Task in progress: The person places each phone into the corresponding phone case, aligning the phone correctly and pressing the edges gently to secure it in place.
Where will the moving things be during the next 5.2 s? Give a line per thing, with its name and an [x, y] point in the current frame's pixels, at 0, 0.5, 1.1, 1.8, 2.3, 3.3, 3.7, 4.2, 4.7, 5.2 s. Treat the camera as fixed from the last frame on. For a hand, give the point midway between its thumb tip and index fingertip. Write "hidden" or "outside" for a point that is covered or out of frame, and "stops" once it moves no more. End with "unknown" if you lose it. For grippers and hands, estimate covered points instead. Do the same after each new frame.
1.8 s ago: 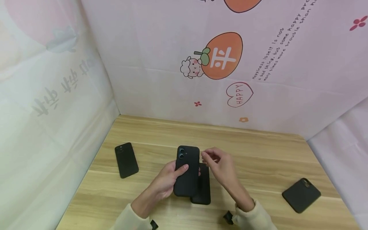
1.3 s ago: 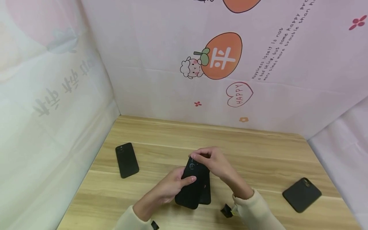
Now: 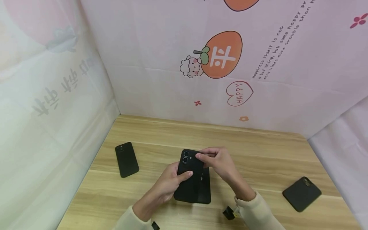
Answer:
black-cased phone with vertical camera lenses: [189, 176] [190, 177] [191, 177] [185, 165] [186, 171] [189, 169] [189, 169] [188, 165] stops
left hand: [198, 168] [199, 168] [194, 168] [185, 157] [187, 160] [184, 159] [184, 159] [181, 156] stops
right hand: [200, 155] [201, 156] [202, 156] [196, 168] [200, 174] [205, 165] [206, 164] [209, 159] stops

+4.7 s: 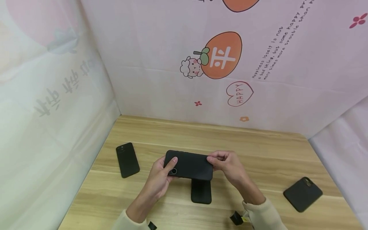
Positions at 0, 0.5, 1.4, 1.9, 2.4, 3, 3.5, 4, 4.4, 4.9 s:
black-cased phone with vertical camera lenses: [189, 165] [187, 163] [183, 160] [184, 160] [187, 169] [189, 180] [183, 174] [178, 180] stops
left hand: [182, 156] [180, 154] [176, 152] [176, 152] [183, 158] [187, 167] [180, 167] [176, 175] stops
right hand: [209, 159] [208, 160] [203, 171] [206, 174] [204, 167] [197, 175] [194, 174] [188, 182] [187, 184] [186, 184]

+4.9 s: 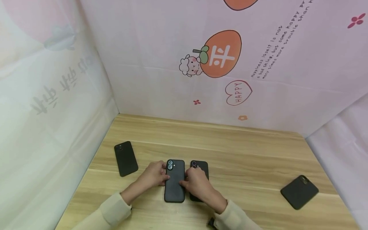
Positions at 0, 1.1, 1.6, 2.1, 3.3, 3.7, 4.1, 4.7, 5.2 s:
dark gray phone with diagonal camera lenses: [126, 158] [126, 158] [126, 158] [126, 158] [126, 157] [126, 158] [126, 158] [126, 156] [142, 156]
black phone case with diagonal camera holes: [300, 192] [300, 192] [300, 192] [299, 192] [294, 188] [294, 184] [293, 183] [289, 179] [268, 169]
left hand: [172, 174] [132, 154] [123, 161] [132, 163] [128, 157] [128, 157] [130, 154] [131, 148] [147, 146]
right hand: [185, 183] [230, 165] [289, 176] [297, 190] [294, 187] [295, 183] [294, 179] [291, 177] [270, 165]

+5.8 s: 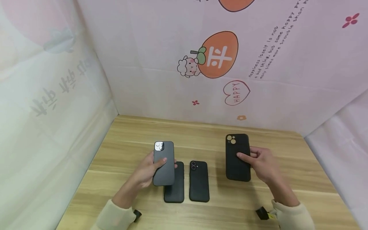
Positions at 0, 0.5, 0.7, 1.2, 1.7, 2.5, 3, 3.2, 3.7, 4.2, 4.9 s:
dark gray phone with diagonal camera lenses: [164, 164] [176, 167] [179, 168] [184, 172] [185, 169] [189, 174] hidden hidden hidden hidden hidden
black phone case with diagonal camera holes: [238, 157] [213, 158] [204, 159] [188, 162] [186, 164] [189, 173] [191, 177] [191, 179] [189, 174] stops
left hand: [171, 152] [182, 156] [185, 155] [189, 154] [189, 154] [196, 162] [198, 167] [199, 168] [196, 164] stops
right hand: [241, 152] [215, 154] [207, 155] [190, 156] [188, 158] [199, 146] [196, 153] [195, 153] [198, 152] [200, 153] [201, 155]

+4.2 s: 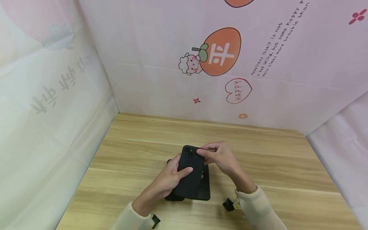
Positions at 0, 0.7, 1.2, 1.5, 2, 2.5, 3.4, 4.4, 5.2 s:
black phone case with diagonal camera holes: [190, 172] [191, 173] [189, 167] [186, 161] [187, 170] [192, 171] [190, 166] [190, 165] [185, 159]
left hand: [197, 162] [197, 162] [192, 157] [187, 152] [188, 156] [189, 161] [183, 155] [183, 154] [178, 150]
right hand: [201, 152] [202, 154] [200, 157] [197, 168] [204, 177] [204, 171] [208, 161] [209, 161] [201, 170]

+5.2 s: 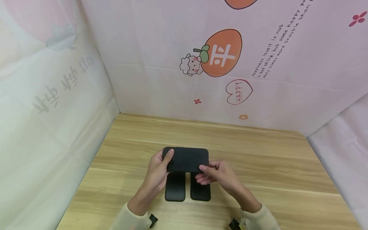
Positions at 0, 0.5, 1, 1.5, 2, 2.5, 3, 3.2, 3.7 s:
black phone case with diagonal camera holes: [186, 160] [186, 160] [189, 168] [189, 177] [181, 165] [157, 172] [149, 177] stops
left hand: [179, 151] [178, 151] [183, 156] [188, 163] [178, 161] [157, 168] [149, 173] stops
right hand: [202, 170] [203, 172] [205, 167] [196, 174] [189, 167] [169, 175] [160, 181] stops

